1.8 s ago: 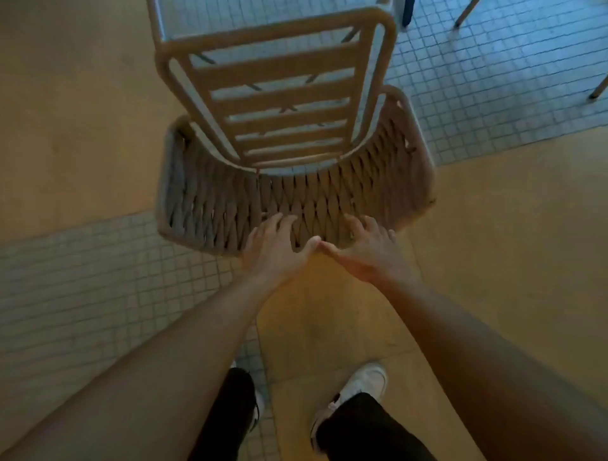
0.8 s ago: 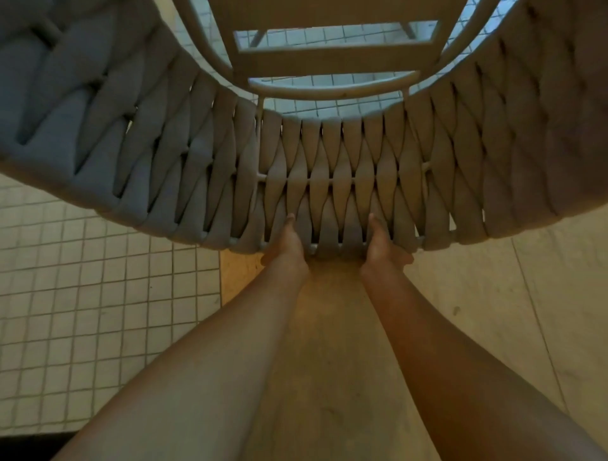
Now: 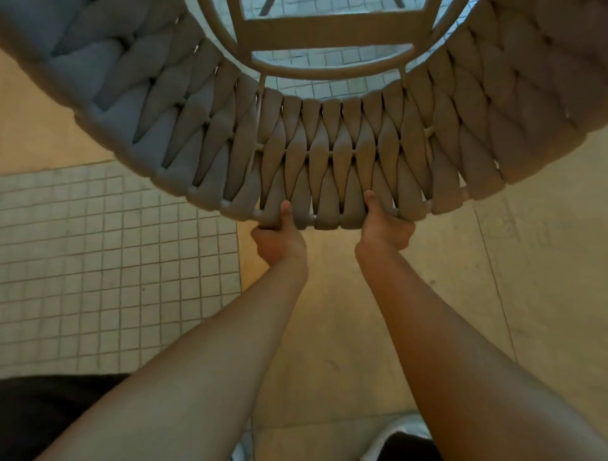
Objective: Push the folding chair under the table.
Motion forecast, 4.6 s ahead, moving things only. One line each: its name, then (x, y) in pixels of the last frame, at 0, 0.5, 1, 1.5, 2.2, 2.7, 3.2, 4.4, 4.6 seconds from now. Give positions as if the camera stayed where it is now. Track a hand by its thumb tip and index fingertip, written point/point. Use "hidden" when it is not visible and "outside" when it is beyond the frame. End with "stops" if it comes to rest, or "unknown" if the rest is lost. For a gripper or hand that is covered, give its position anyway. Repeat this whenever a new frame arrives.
woven chair with slatted metal seat: (331, 76) outside hidden hidden hidden hidden hidden hidden outside
left hand: (283, 202)/(272, 224) (280, 253)/(285, 168) (185, 165)/(275, 68) outside unknown
right hand: (367, 187)/(392, 211) (403, 197)/(451, 235) unknown

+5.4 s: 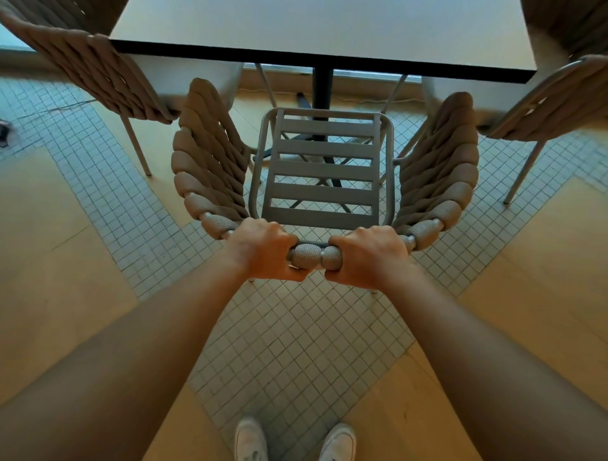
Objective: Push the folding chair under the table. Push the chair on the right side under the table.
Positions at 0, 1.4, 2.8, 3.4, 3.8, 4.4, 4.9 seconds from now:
left hand: (312, 265)/(297, 245) (279, 211)/(207, 205) (370, 241)/(350, 210) outside outside outside outside
right hand: (322, 267)/(331, 249) (355, 223)/(434, 219) (443, 275)/(481, 233) outside outside outside outside

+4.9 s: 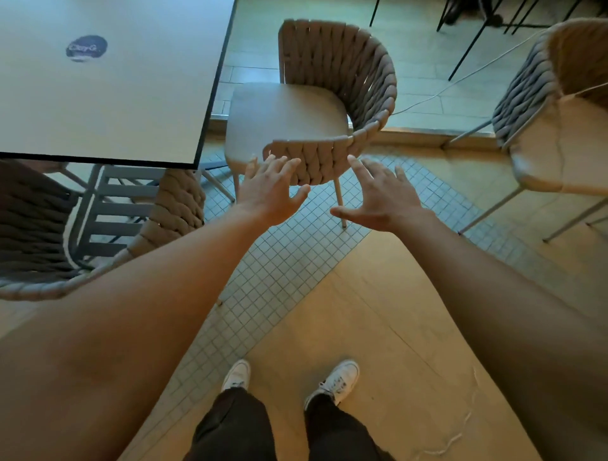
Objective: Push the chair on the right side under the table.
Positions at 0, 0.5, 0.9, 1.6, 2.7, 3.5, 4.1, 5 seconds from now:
woven chair with cushioned seat: (309, 112) (309, 112) (309, 112) (309, 112) (312, 104) (304, 104) (307, 100) (303, 96)
left hand: (308, 186)/(297, 160) (331, 168)/(314, 145) (333, 136)/(317, 119) (349, 143)/(331, 124) (347, 144)/(332, 146) (340, 150)/(326, 152) (368, 130)/(350, 129) (359, 123)/(346, 117)
right hand: (332, 209)/(353, 153) (357, 179)/(364, 127) (358, 148)/(357, 103) (365, 146)/(347, 116) (361, 132)/(362, 129) (352, 136)/(356, 134) (356, 103)/(360, 113) (357, 93)/(370, 72)

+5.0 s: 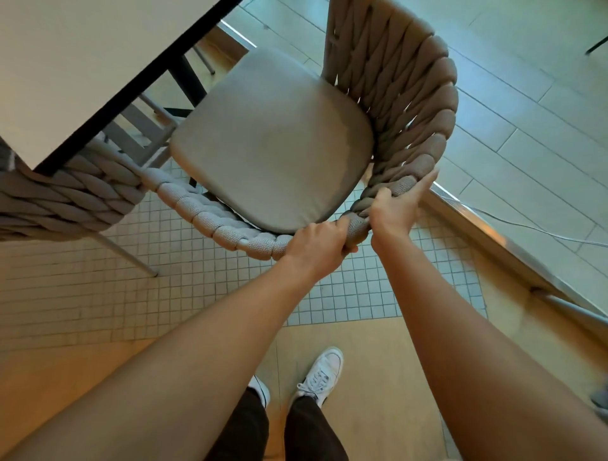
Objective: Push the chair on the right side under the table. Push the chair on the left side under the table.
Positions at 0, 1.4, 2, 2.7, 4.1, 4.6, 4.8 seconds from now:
woven chair with cushioned seat: (312, 141) (313, 136) (306, 133) (315, 158) stops
left hand: (354, 241)/(345, 216) (248, 224)/(197, 228) (265, 224)/(228, 209) (187, 277)/(181, 248) outside outside outside
right hand: (389, 192)/(441, 172) (381, 192)/(434, 171) (357, 198)/(398, 175) (208, 281)/(238, 237) outside outside outside

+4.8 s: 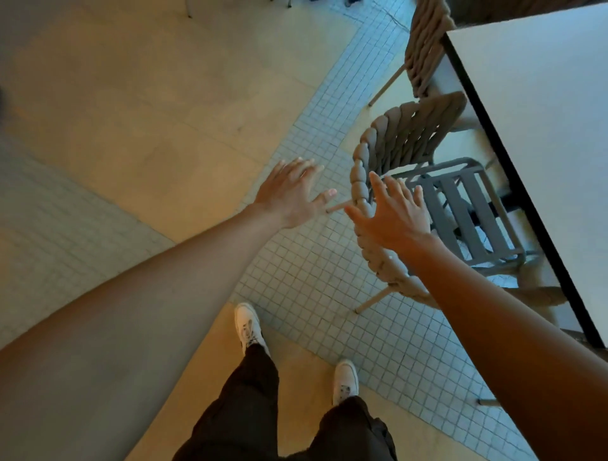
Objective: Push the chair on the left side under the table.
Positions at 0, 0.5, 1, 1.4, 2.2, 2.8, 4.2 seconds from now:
woven chair with cushioned seat: (442, 43) (442, 43) (442, 43) (442, 43) (442, 43) (442, 43) (491, 14)
left hand: (332, 189)/(318, 163) (288, 106)/(286, 87) (305, 40)/(302, 29) outside outside outside outside
right hand: (348, 204)/(376, 170) (313, 124)/(349, 102) (325, 69)/(357, 55) (336, 10)/outside outside outside outside

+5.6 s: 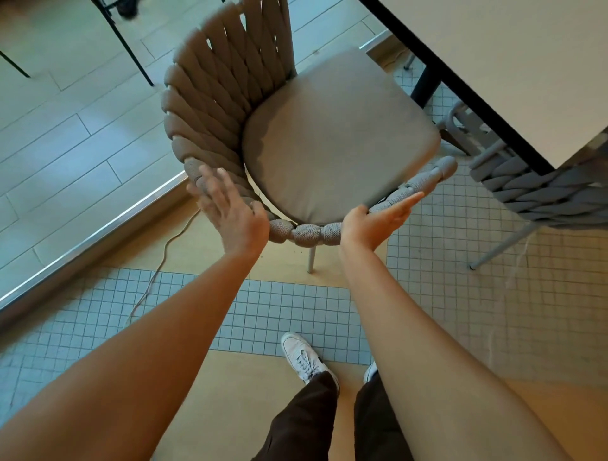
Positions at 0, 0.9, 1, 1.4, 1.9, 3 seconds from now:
woven chair with cushioned seat: (306, 138) (313, 119) (313, 117) (315, 120) (316, 120) (345, 127)
left hand: (251, 202)/(216, 170) (281, 188)/(267, 195) (279, 186)/(267, 192) (298, 202)/(287, 180) (331, 227)/(311, 205) (366, 213)/(355, 193)
right hand: (367, 214)/(424, 197) (372, 197)/(430, 180) (373, 194)/(430, 177) (338, 188)/(343, 175) (330, 203)/(357, 209) (392, 234)/(386, 218)

